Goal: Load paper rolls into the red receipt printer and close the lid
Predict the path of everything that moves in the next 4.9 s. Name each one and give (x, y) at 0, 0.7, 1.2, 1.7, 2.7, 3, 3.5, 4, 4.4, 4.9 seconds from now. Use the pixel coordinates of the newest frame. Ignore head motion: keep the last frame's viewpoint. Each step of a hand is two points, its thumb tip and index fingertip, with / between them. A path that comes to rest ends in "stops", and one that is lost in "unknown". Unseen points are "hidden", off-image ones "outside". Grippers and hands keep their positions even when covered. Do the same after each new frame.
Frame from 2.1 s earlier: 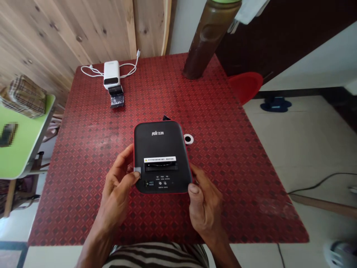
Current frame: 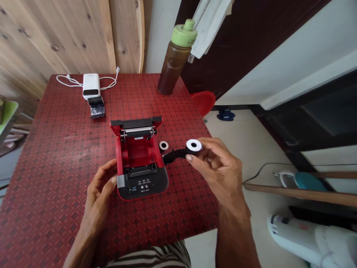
black paper roll with white ends: (193, 147) (172, 169) (173, 166) stops
black paper roll with crinkled tail: (163, 147) (163, 147) (163, 147) (186, 139) (141, 160) (140, 158) (137, 154) stops
right hand: (187, 154)/(189, 145) (171, 173)/(166, 167) (170, 151)/(167, 140) (175, 143)/(177, 137) (144, 166)/(137, 158) (142, 159)/(138, 161) (141, 153)/(135, 155) (140, 150)/(136, 154) (141, 150)/(135, 153) (137, 170)/(131, 167)

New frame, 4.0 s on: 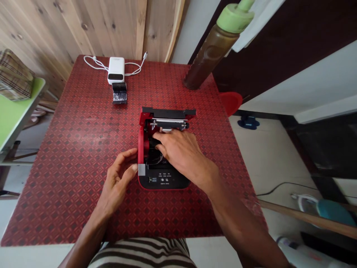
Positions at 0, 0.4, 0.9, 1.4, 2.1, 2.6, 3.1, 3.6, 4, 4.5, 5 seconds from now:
left hand: (139, 162)/(139, 151) (139, 161)/(139, 152) (139, 161)/(139, 151) (139, 112)/(142, 105) (151, 154)/(146, 138) (148, 154)/(141, 138) (142, 162)/(141, 145) (144, 161)/(143, 144) (144, 162)/(143, 147) (144, 163)/(141, 145) (141, 164)/(140, 147)
right hand: (160, 143)/(154, 145) (162, 142)/(154, 144) (159, 162)/(154, 157) (170, 172)/(162, 170) (174, 169)/(166, 168) (173, 173)/(166, 162) (183, 183)/(198, 161) (182, 183)/(202, 161) (181, 183)/(203, 161) (182, 182)/(200, 160) (159, 145)/(154, 148)

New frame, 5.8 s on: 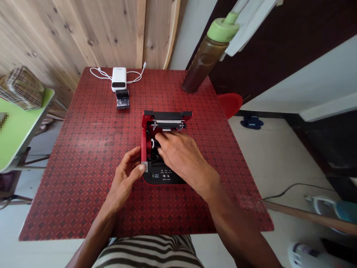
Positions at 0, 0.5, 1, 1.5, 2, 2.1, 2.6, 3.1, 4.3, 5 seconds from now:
black paper roll with white ends: (197, 161) (197, 161) (197, 161) (197, 161) (197, 161) (197, 161) (196, 163) (218, 161) (158, 147) (160, 147)
black paper roll with crinkled tail: (157, 144) (162, 149) (223, 137) (194, 123) (183, 138) (183, 138) (184, 135) stops
right hand: (163, 144)/(154, 142) (166, 150)/(158, 151) (212, 138)/(213, 137) (186, 128)/(190, 122) (179, 144)/(173, 134) (180, 145)/(173, 133) (194, 168)/(188, 159) (206, 166)/(203, 154) (161, 145)/(156, 149) (168, 155)/(156, 158)

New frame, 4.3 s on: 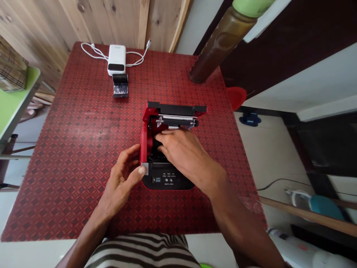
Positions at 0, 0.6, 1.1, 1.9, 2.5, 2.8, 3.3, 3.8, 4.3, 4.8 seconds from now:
red and black receipt printer with hinged lid: (169, 147) (170, 147) (170, 148) (170, 152) (168, 153) (166, 153) (167, 153) (167, 153) (166, 147) (164, 149)
black paper roll with white ends: (160, 146) (163, 148) (167, 153) hidden hidden hidden hidden hidden (179, 147) (179, 147)
left hand: (146, 163)/(143, 146) (146, 164)/(143, 147) (130, 155)/(136, 142) (151, 144)/(141, 124) (153, 151)/(147, 133) (141, 156)/(142, 139) (145, 162)/(142, 141) (148, 160)/(143, 142) (144, 160)/(141, 141) (137, 165)/(138, 144)
right hand: (162, 141)/(156, 146) (171, 156)/(157, 159) (176, 164)/(173, 173) (186, 178)/(175, 181) (179, 173)/(174, 176) (196, 179)/(201, 167) (185, 187)/(182, 160) (185, 187)/(177, 161) (187, 186)/(176, 161) (203, 178)/(193, 155)

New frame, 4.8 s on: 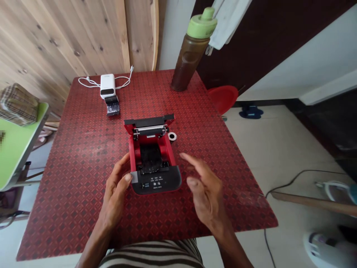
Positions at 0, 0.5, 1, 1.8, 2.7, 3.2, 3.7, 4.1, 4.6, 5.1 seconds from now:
black paper roll with white ends: (150, 152) (147, 150) (145, 151) (187, 173) (184, 176) stops
black paper roll with crinkled tail: (172, 138) (172, 138) (172, 138) (172, 138) (172, 138) (190, 136) (178, 168) (171, 154) (154, 154) (149, 148)
right hand: (183, 175)/(177, 156) (149, 149)/(143, 153) (150, 149)/(142, 147) (183, 174)/(184, 170) (180, 151)/(180, 139) (181, 141)/(184, 137) (187, 179)/(167, 171) (164, 163)/(166, 150) (154, 157)/(148, 152) (154, 148)/(146, 145)

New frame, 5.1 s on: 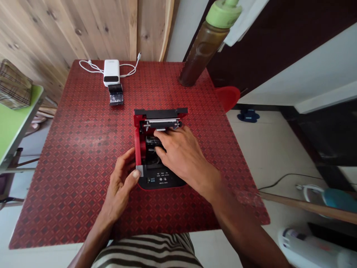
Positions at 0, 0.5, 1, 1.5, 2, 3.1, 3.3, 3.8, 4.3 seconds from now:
black paper roll with crinkled tail: (155, 142) (154, 143) (155, 146) (157, 146) hidden hidden hidden hidden (158, 149)
left hand: (138, 167)/(136, 149) (139, 168)/(137, 149) (139, 167)/(137, 148) (129, 133)/(125, 117) (141, 137)/(146, 130) (139, 157)/(136, 140) (139, 166)/(135, 145) stops
right hand: (160, 143)/(151, 139) (157, 143)/(151, 146) (158, 155)/(154, 161) (169, 157)/(163, 167) (172, 165)/(163, 165) (173, 169)/(165, 159) (186, 172)/(187, 158) (184, 170)/(187, 152) (185, 170)/(188, 152)

